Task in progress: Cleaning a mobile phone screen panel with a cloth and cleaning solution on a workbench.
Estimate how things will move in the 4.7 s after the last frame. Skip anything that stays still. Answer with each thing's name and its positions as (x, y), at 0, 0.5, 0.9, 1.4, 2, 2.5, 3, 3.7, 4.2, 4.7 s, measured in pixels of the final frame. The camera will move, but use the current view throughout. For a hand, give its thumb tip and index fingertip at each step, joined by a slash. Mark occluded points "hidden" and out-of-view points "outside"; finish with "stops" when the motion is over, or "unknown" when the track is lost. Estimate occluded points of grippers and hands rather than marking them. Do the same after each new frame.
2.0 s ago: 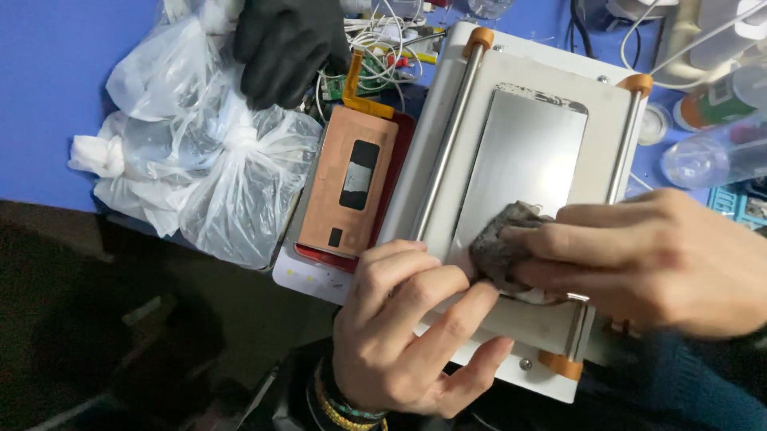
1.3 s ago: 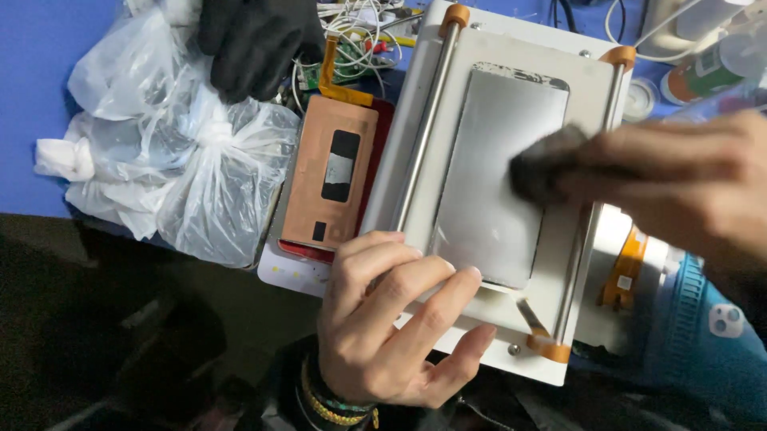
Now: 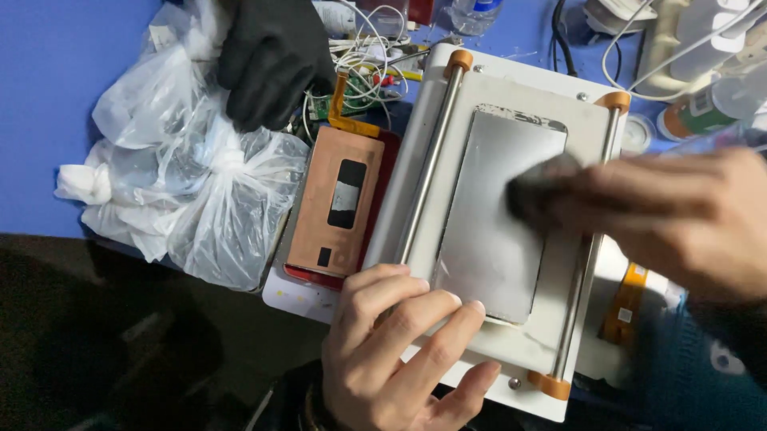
gray cleaning cloth: (539, 192) (554, 185) (546, 122) (509, 129) (486, 156) (471, 234) (447, 232) (529, 277) (543, 284) (523, 288)
left hand: (495, 374)/(479, 309) (490, 378)/(481, 312) (490, 381)/(483, 312) (489, 378)/(478, 313) (483, 379)/(474, 315) (479, 368)/(463, 313) (472, 373)/(458, 317) (469, 377)/(460, 317) (466, 376)/(459, 315) (467, 370)/(456, 315)
right hand: (587, 202)/(557, 191) (609, 200)/(571, 178) (575, 155)/(548, 150) (548, 156)/(516, 148) (513, 214)/(492, 201) (516, 250)/(497, 251) (487, 252)/(466, 252) (582, 316)/(551, 297) (597, 324)/(553, 300) (564, 322)/(538, 302)

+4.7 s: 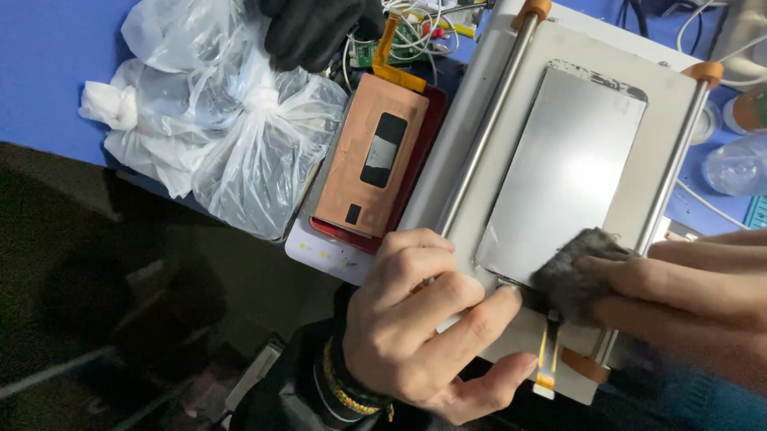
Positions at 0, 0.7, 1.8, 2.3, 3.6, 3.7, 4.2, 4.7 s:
gray cleaning cloth: (575, 275) (497, 244) (545, 269) (568, 259) (555, 201) (554, 201) (576, 276) (555, 268)
left hand: (532, 358)/(512, 297) (521, 353)/(492, 308) (519, 365)/(483, 316) (525, 367)/(505, 304) (493, 278)/(457, 266) (490, 266)/(459, 237) (495, 333)/(499, 225) (572, 387)/(530, 312)
right hand: (621, 317)/(591, 293) (542, 278)/(515, 265) (594, 312)/(568, 291) (613, 305)/(587, 283) (596, 239)/(568, 224) (599, 240)/(567, 222) (626, 331)/(585, 297) (608, 297)/(578, 281)

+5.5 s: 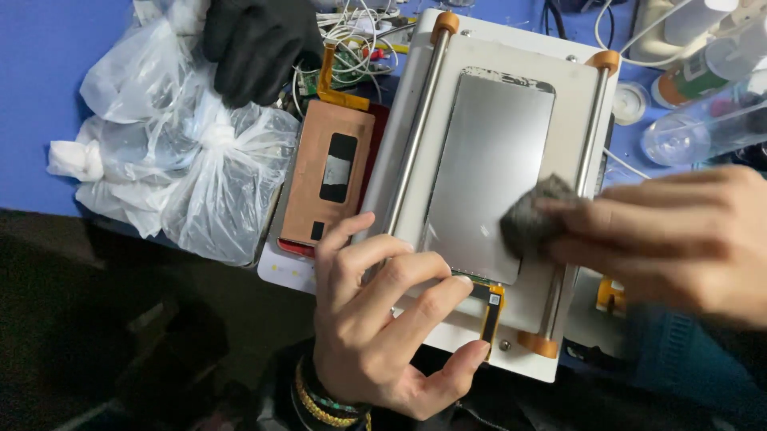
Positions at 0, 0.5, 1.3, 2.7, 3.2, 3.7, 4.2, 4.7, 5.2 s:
gray cleaning cloth: (536, 220) (528, 200) (523, 273) outside outside outside outside outside (569, 253)
right hand: (574, 274)/(552, 261) (571, 224)/(553, 221) (553, 298)/(537, 273) outside outside outside outside outside (596, 282)/(562, 253)

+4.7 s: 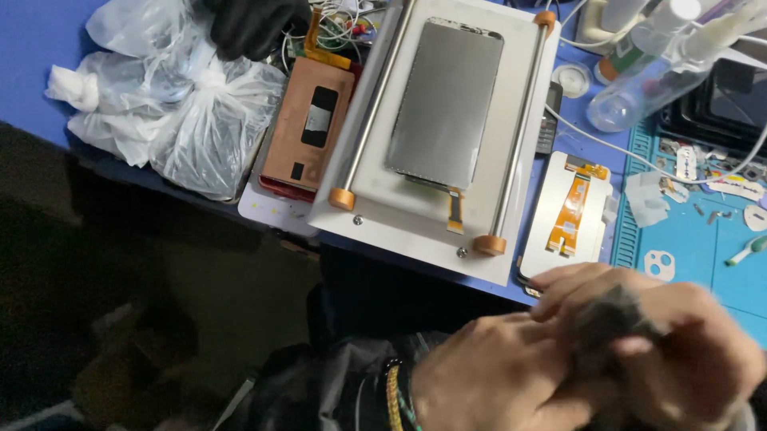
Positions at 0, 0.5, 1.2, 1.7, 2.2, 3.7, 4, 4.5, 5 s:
gray cleaning cloth: (609, 333) (499, 182) (490, 207) (493, 218) (474, 204) (507, 84) (506, 59) (503, 106) (510, 74)
left hand: (597, 390)/(604, 310) (411, 150)/(405, 120) (386, 198)/(417, 152) (379, 173)/(416, 158) (403, 205)/(422, 158) (441, 217)/(441, 144) (441, 226)/(444, 146) stops
right hand: (635, 318)/(562, 333) (517, 200)/(494, 184) (523, 234)/(488, 193) (532, 235)/(497, 189) (510, 214)/(484, 200) (529, 97)/(516, 93) (523, 63)/(515, 69) (530, 109)/(516, 106) (537, 71)/(513, 75)

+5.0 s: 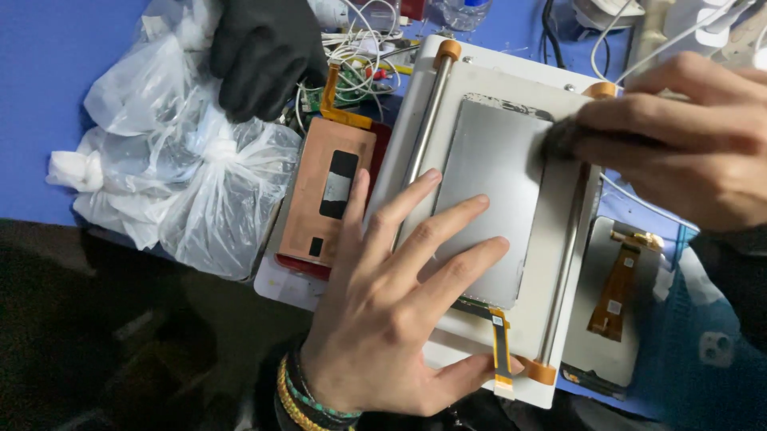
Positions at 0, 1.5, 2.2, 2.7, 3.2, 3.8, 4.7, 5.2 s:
gray cleaning cloth: (566, 139) (545, 95) (515, 88) (514, 91) (508, 91) (482, 85) stops
left hand: (494, 350)/(499, 251) (498, 332)/(503, 244) (509, 315)/(503, 236) (496, 311)/(502, 233) (507, 319)/(509, 238) (511, 316)/(504, 237) stops
right hand: (602, 141)/(570, 139) (529, 106)/(531, 91) (509, 100)/(509, 87) (508, 100)/(514, 94) (503, 102)/(503, 95) (482, 93)/(481, 86) (484, 98)/(489, 89) (477, 95)/(479, 86)

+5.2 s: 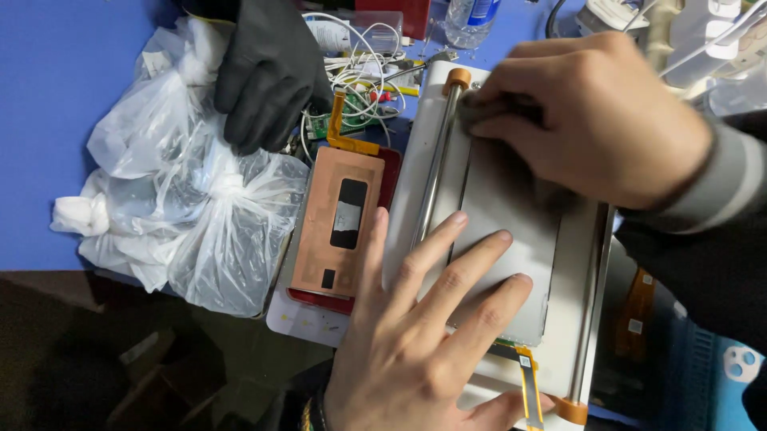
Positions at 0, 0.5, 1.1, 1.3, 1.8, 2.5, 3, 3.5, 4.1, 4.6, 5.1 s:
gray cleaning cloth: (491, 111) (490, 113) (474, 118) (575, 128) (570, 122) (637, 153) outside outside outside outside outside
left hand: (538, 389)/(523, 284) (538, 423)/(527, 288) (536, 418)/(522, 289) (533, 419)/(524, 294) (526, 415)/(521, 295) (540, 425)/(531, 294) outside/(566, 312) outside outside outside outside
right hand: (486, 123)/(488, 112) (487, 125)/(492, 114) (470, 128)/(474, 116) (546, 133)/(553, 122) (543, 126)/(551, 117) (608, 154)/(625, 141) (742, 280)/(757, 255) outside outside outside outside

